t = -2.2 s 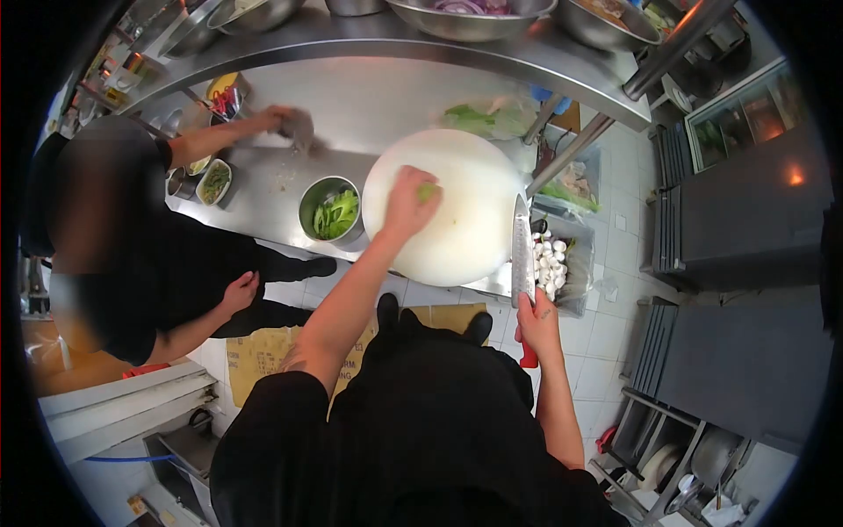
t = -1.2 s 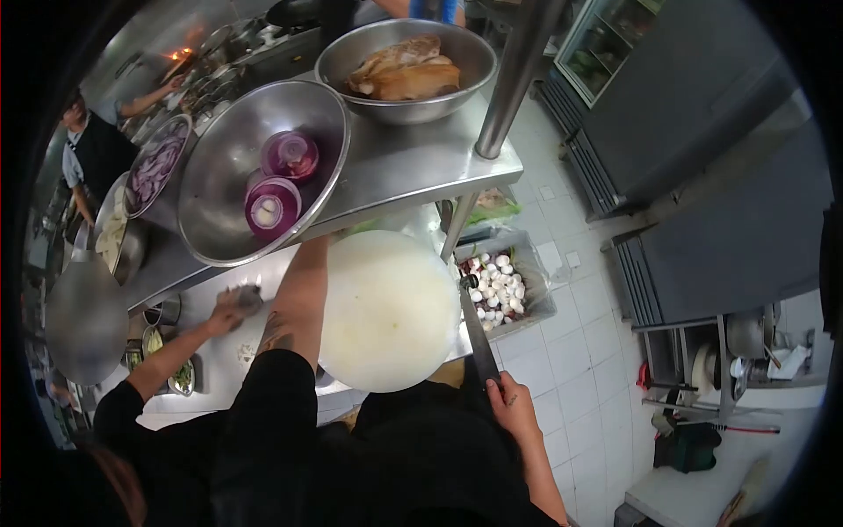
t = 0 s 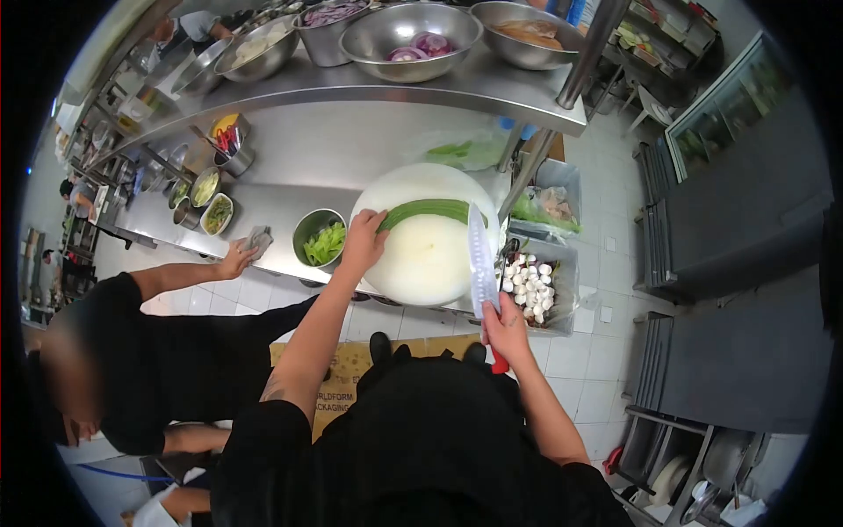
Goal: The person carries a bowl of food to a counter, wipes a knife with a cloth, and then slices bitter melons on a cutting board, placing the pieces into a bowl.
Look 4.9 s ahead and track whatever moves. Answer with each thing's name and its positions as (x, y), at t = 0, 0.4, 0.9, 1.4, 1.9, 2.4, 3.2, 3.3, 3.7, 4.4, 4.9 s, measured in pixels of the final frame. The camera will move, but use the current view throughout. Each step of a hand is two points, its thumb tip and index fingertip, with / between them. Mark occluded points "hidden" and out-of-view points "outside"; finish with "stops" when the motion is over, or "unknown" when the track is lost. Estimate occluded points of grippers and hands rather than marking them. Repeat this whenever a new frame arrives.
red-handled kitchen knife: (485, 283) (446, 284) (405, 225) (410, 254) (428, 247) (416, 241) (426, 231) (424, 228) (421, 252) (433, 233) (427, 264)
long green bitter melon half: (432, 207) (430, 211) (435, 216) (437, 217) stops
left hand: (384, 234)/(384, 213) (380, 229)/(381, 210) (375, 228)/(374, 225) (373, 223)/(375, 222) (385, 220)/(383, 217) (383, 220)/(385, 218) (392, 220)/(392, 215) (392, 219)/(392, 215) (390, 220)/(392, 217) (400, 225)/(400, 218) (397, 223)/(399, 220)
right hand: (484, 304)/(485, 306) (437, 297)/(441, 304) (403, 230)/(409, 238) (407, 261)/(417, 267) (427, 255)/(433, 261) (412, 245)/(419, 251) (420, 234)/(426, 240) (418, 229)/(424, 235) (415, 257)/(421, 263) (428, 237)/(435, 246) (423, 269)/(430, 277)

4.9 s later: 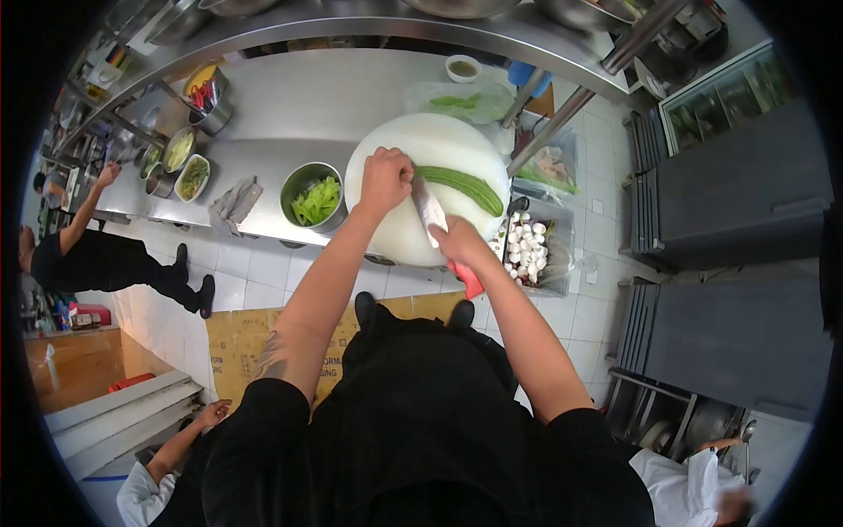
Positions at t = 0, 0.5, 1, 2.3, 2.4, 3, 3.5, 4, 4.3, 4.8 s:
red-handled kitchen knife: (435, 221) (457, 209) (443, 206) (436, 204) (434, 220) (453, 193) (440, 215) (477, 227) (451, 185) (443, 229)
long green bitter melon half: (450, 177) (454, 181) (452, 182) (438, 177) (434, 177) (430, 178) stops
left hand: (401, 176)/(405, 173) (411, 188)/(414, 174) (409, 182)/(413, 180) (400, 183)/(404, 179) (400, 183)/(404, 179) (416, 184)/(416, 178) (412, 181)/(415, 179) (417, 186)/(422, 169) (415, 180)/(418, 175) (413, 179)/(416, 176)
right hand: (431, 227)/(437, 235) (454, 218)/(458, 223) (437, 210)/(442, 222) (430, 210)/(436, 218) (430, 228)/(438, 234) (448, 196)/(452, 202) (436, 221)/(443, 230) (475, 236)/(475, 241) (448, 187)/(451, 198) (438, 233)/(446, 242)

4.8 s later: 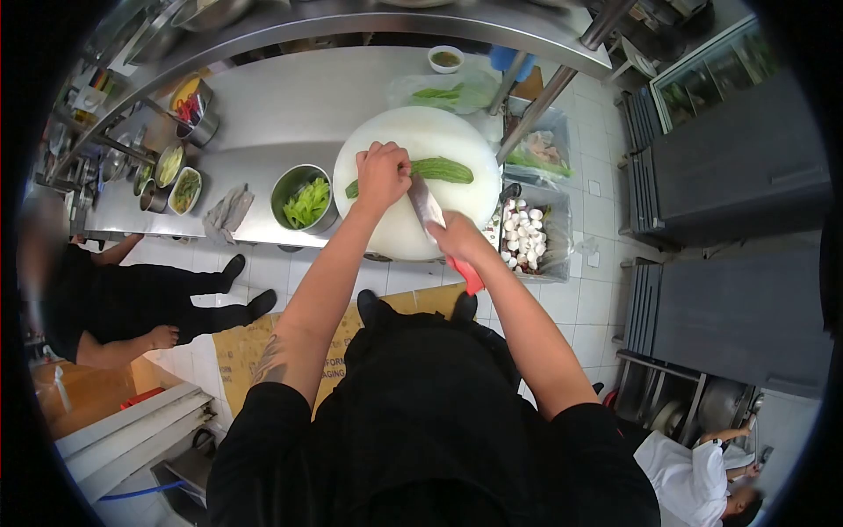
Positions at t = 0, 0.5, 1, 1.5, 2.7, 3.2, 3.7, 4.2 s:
red-handled kitchen knife: (433, 221) (460, 202) (438, 189) (471, 261) (484, 254) (448, 180) (470, 273) (456, 182)
left hand: (399, 173)/(402, 170) (408, 176)/(411, 161) (408, 171)/(411, 168) (416, 176)/(421, 162) (418, 179)/(425, 158) (416, 172)/(417, 168) (417, 170)/(422, 162) (424, 173)/(425, 165)
right hand: (428, 226)/(437, 234) (458, 210)/(458, 217) (433, 192)/(441, 203) (471, 267)/(476, 276) (481, 262)/(481, 264) (443, 183)/(449, 195) (470, 276)/(475, 283) (454, 186)/(459, 197)

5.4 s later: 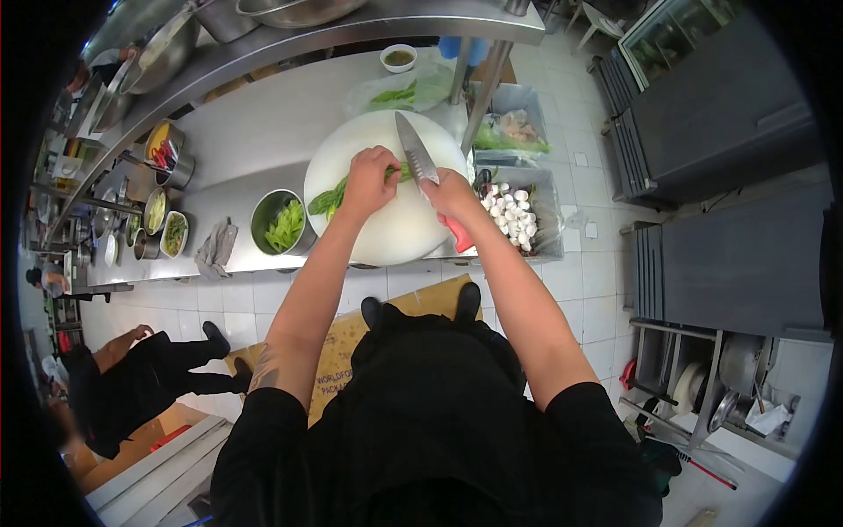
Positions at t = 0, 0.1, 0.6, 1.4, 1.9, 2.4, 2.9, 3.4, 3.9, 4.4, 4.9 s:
red-handled kitchen knife: (427, 177) (426, 177) (435, 257) (437, 186) (434, 248) (492, 233) (479, 244) (485, 245) (489, 246) (523, 238) (488, 234)
long green bitter melon half: (366, 183) (367, 184) (364, 184) (361, 183) (363, 181) (360, 180) (378, 165) (277, 213) (271, 222) stops
few curved bitter melon slices: hidden hidden hidden hidden hidden hidden hidden (389, 161) (399, 158) (294, 196) hidden
left hand: (394, 177)/(395, 169) (395, 175)/(395, 170) (388, 172)/(392, 168) (402, 173)/(404, 169) (389, 163)/(393, 153) (344, 200)/(329, 173) (384, 177)/(370, 152) (282, 206)/(265, 190) (403, 168)/(396, 145) (309, 194)/(296, 182) (353, 102)/(358, 97)
right hand: (423, 181)/(431, 191) (421, 180)/(429, 189) (431, 259)/(438, 261) (431, 190)/(437, 198) (431, 251)/(441, 260) (492, 239)/(497, 246) (477, 257)/(484, 265) (483, 259)/(488, 265) (487, 258)/(492, 263) (524, 251)/(528, 254) (496, 251)/(503, 253)

